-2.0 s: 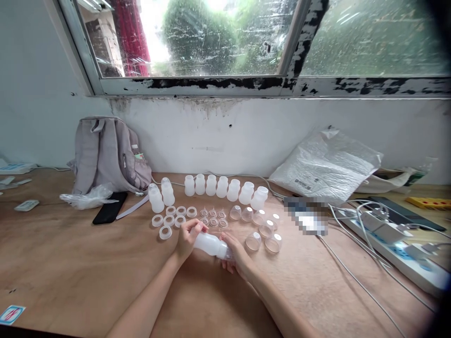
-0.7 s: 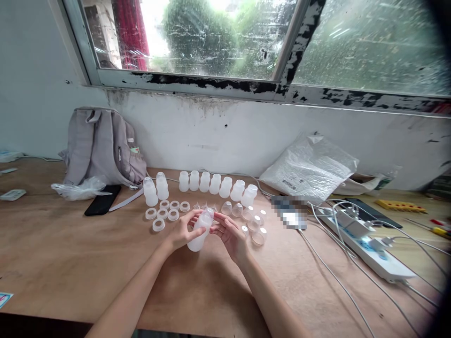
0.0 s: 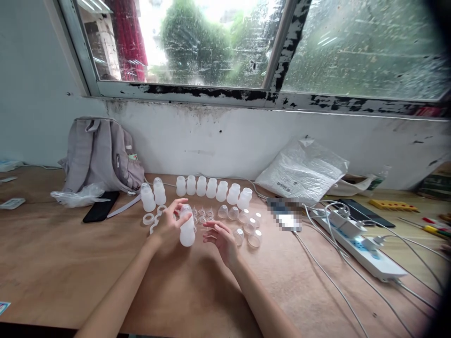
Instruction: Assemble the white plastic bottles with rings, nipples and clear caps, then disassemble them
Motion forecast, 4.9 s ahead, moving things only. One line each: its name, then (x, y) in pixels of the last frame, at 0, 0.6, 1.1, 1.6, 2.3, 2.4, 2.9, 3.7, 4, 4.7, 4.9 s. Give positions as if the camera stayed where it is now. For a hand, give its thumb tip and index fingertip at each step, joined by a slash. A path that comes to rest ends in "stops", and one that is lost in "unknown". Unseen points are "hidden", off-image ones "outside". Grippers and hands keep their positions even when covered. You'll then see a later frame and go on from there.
white baby bottle with clear cap: (187, 226) (171, 187) stops
white plastic screw ring: (171, 219) (171, 219) (171, 219) (175, 217) (181, 214) (185, 215) (197, 226) (201, 226) (204, 226) (198, 222) (191, 220)
clear silicone nipple: hidden (194, 228) (194, 228) (194, 228) (192, 229) (201, 225) (201, 226) (204, 224) (205, 224) (201, 221) (196, 221)
left hand: (190, 214)/(188, 201) (176, 179)/(173, 174) (173, 180)/(171, 175) (176, 217)/(179, 213) (184, 209)/(185, 213) (182, 211)/(185, 216) (196, 219)/(196, 221) (204, 225)/(206, 220) (206, 232)/(207, 219) (199, 225)/(199, 217) (192, 218)/(194, 218)
right hand: (215, 227)/(209, 224) (215, 226)/(211, 225) (215, 226)/(211, 225) (207, 229)/(204, 229) (195, 231)/(194, 227) (197, 228)/(199, 225) (201, 230)/(199, 222) (205, 224)/(204, 224) (208, 225)/(208, 224) (201, 225)/(202, 216) (201, 222)/(200, 218)

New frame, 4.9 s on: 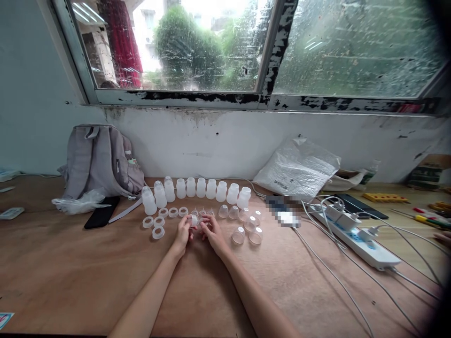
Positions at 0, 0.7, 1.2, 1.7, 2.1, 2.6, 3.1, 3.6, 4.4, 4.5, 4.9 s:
white plastic bottle: (181, 189) (181, 189) (181, 189) (182, 187) (184, 213) (192, 220) (194, 221) (194, 220) (195, 223) (195, 223) (203, 237)
white plastic screw ring: (193, 221) (195, 222) (200, 222) (200, 222) (203, 217) (204, 217) (204, 219) (204, 219) (205, 222) (205, 222) (214, 225)
clear silicone nipple: (198, 222) (200, 223) (206, 222) (205, 223) (207, 219) (209, 219) (210, 219) (210, 220) (210, 222) (210, 222) hidden
left hand: (194, 219)/(196, 219) (194, 215)/(196, 224) (186, 199)/(183, 192) (184, 185)/(185, 184) (182, 210)/(185, 206) (199, 226)/(188, 209) (187, 226)/(194, 215) (187, 226)/(194, 214) (191, 228)/(197, 216) (192, 229)/(197, 216) (200, 222)/(211, 235)
right hand: (202, 222)/(201, 218) (202, 223)/(202, 226) (209, 220)/(208, 228) (209, 219)/(208, 228) (210, 218)/(210, 223) (212, 217)/(212, 221) (213, 217)/(213, 218) (213, 217)/(212, 220) (212, 217)/(214, 226) (212, 217)/(214, 226) (216, 218)/(204, 213)

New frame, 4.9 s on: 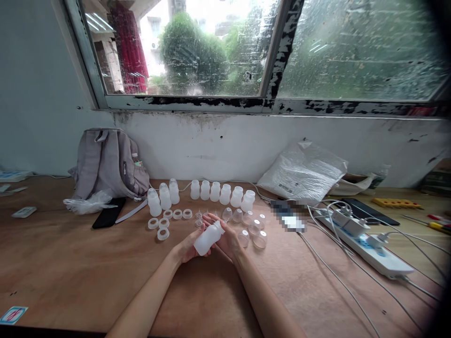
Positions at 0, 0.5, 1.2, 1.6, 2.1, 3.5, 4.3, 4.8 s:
white plastic bottle: (207, 239) (212, 237) (204, 232) (194, 229) (205, 242) (205, 239) (198, 234) (197, 221)
white plastic screw ring: (219, 227) (216, 226) (212, 224) (201, 220) (216, 236) (218, 233) (209, 230) (209, 218)
clear silicone nipple: hidden hidden (215, 222) (204, 217) (220, 234) hidden hidden hidden
clear dome cap: (244, 238) (244, 238) (240, 237) (240, 227) (226, 223) (223, 237) (214, 229) (215, 219)
left hand: (204, 225)/(216, 237) (218, 243)/(216, 226) (208, 239)/(203, 222) (198, 235)/(194, 227) (208, 252)/(205, 235) (209, 243)/(209, 230) (201, 241)/(200, 226) (193, 230)/(189, 214)
right hand: (220, 220)/(209, 216) (216, 221)/(217, 222) (232, 225)/(233, 224) (235, 225)/(235, 222) (229, 218)/(239, 231) (225, 225)/(220, 228) (216, 223)/(214, 226) (214, 216)/(214, 210)

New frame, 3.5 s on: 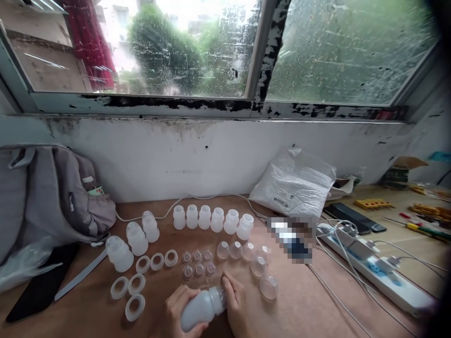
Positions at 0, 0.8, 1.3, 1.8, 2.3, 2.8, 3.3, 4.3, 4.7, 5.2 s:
white plastic bottle: (198, 310) (189, 295) (186, 275) (165, 221) (166, 221) (164, 225) (164, 224) (166, 220) stops
white plastic screw ring: (216, 300) (203, 288) (203, 269) hidden hidden hidden hidden (165, 212) stops
white plastic screw ring: (135, 307) (135, 307) (135, 307) hidden hidden hidden hidden (169, 308) (188, 312) (208, 283)
clear silicone nipple: (211, 269) (211, 269) (211, 269) (211, 269) (211, 269) hidden hidden (210, 269) (216, 276) (214, 282)
clear dome cap: (223, 298) (210, 290) (209, 275) hidden hidden hidden hidden (164, 207) stops
left hand: (205, 321)/(204, 295) (193, 321)/(190, 294) (179, 303)/(172, 278) (157, 291)/(159, 276) (147, 289)/(151, 277) (148, 287)/(146, 270) (156, 289)/(155, 271) (171, 309)/(177, 286) (191, 325)/(195, 301) (212, 295)/(210, 274)
right hand: (224, 280)/(218, 283) (212, 286)/(210, 287) (209, 279)/(207, 264) (165, 215)/(162, 206) (164, 213)/(161, 203) (146, 220)/(142, 209) (146, 218)/(146, 211) (214, 279)/(211, 268) (217, 282)/(215, 277) (218, 293)/(213, 278)

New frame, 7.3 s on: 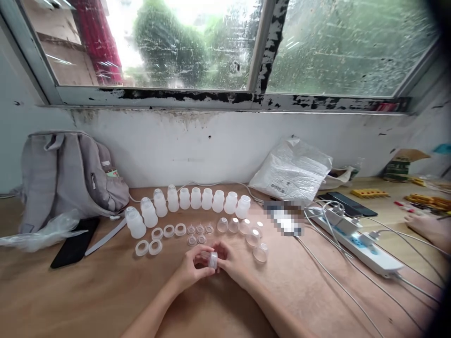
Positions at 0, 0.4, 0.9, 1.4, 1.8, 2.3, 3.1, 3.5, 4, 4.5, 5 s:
white plastic bottle: (185, 198) (185, 198) (185, 198) (185, 198) (185, 198) (185, 198) (185, 198) (186, 201) (182, 247) (195, 255) (193, 252)
white plastic screw ring: (213, 260) (209, 248) (209, 249) (211, 253) (211, 250) (201, 248) (208, 241) stops
clear silicone nipple: (215, 260) (211, 247) (210, 248) (212, 252) (211, 250) (206, 248) (214, 242) (215, 238) (213, 239) (212, 241) (216, 234)
left hand: (216, 274)/(214, 254) (209, 253)/(211, 243) (209, 256)/(211, 249) (210, 263)/(210, 256) (208, 254)/(209, 249) (200, 243)/(203, 245) (197, 231)/(197, 225) (189, 199)/(188, 196) (184, 235)/(186, 233) (202, 264)/(196, 242) (200, 259)/(197, 242)
right hand: (210, 259)/(213, 253) (208, 247)/(211, 245) (210, 248)/(213, 247) (212, 252)/(215, 250) (210, 249)/(214, 249) (209, 244)/(208, 252) (217, 238)/(219, 250) (218, 237)/(220, 246) (216, 238)/(218, 244) (216, 237)/(216, 242) (220, 232)/(220, 233)

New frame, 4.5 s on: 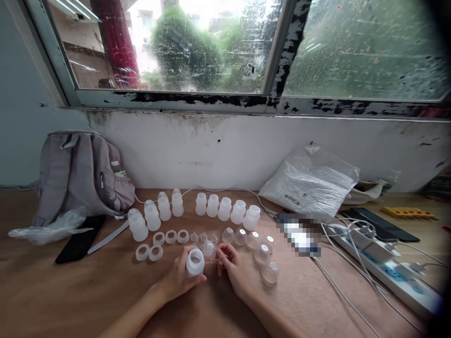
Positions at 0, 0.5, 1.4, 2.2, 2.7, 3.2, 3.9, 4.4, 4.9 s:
white plastic bottle: (195, 264) (194, 260) (195, 265) (207, 301) (207, 281) (198, 267) (190, 269) (192, 266) (195, 269)
white plastic screw ring: (209, 249) (212, 248) (210, 259) (222, 267) (219, 258) (207, 252) (206, 260) (209, 261) (212, 266)
clear silicone nipple: (215, 251) (219, 244) (215, 256) (226, 260) (223, 253) (212, 245) (213, 256) (215, 259) (220, 265)
clear dome cap: (270, 273) (270, 273) (270, 273) (270, 273) (270, 273) (270, 274) (215, 257) (217, 257) (221, 263)
left hand: (202, 275)/(197, 250) (200, 270)/(199, 250) (202, 275)/(202, 256) (210, 281)/(222, 293) (218, 285)/(217, 275) (206, 273)/(205, 265) (199, 277)/(198, 259) (200, 278)/(200, 260) (202, 285)/(202, 259)
right hand: (219, 248)/(219, 252) (223, 243)/(223, 244) (217, 251)/(225, 260) (220, 265)/(210, 258) (212, 258)/(210, 256) (267, 265)/(270, 262) (223, 252)/(222, 249) (224, 253)/(221, 249) (222, 267)/(219, 257)

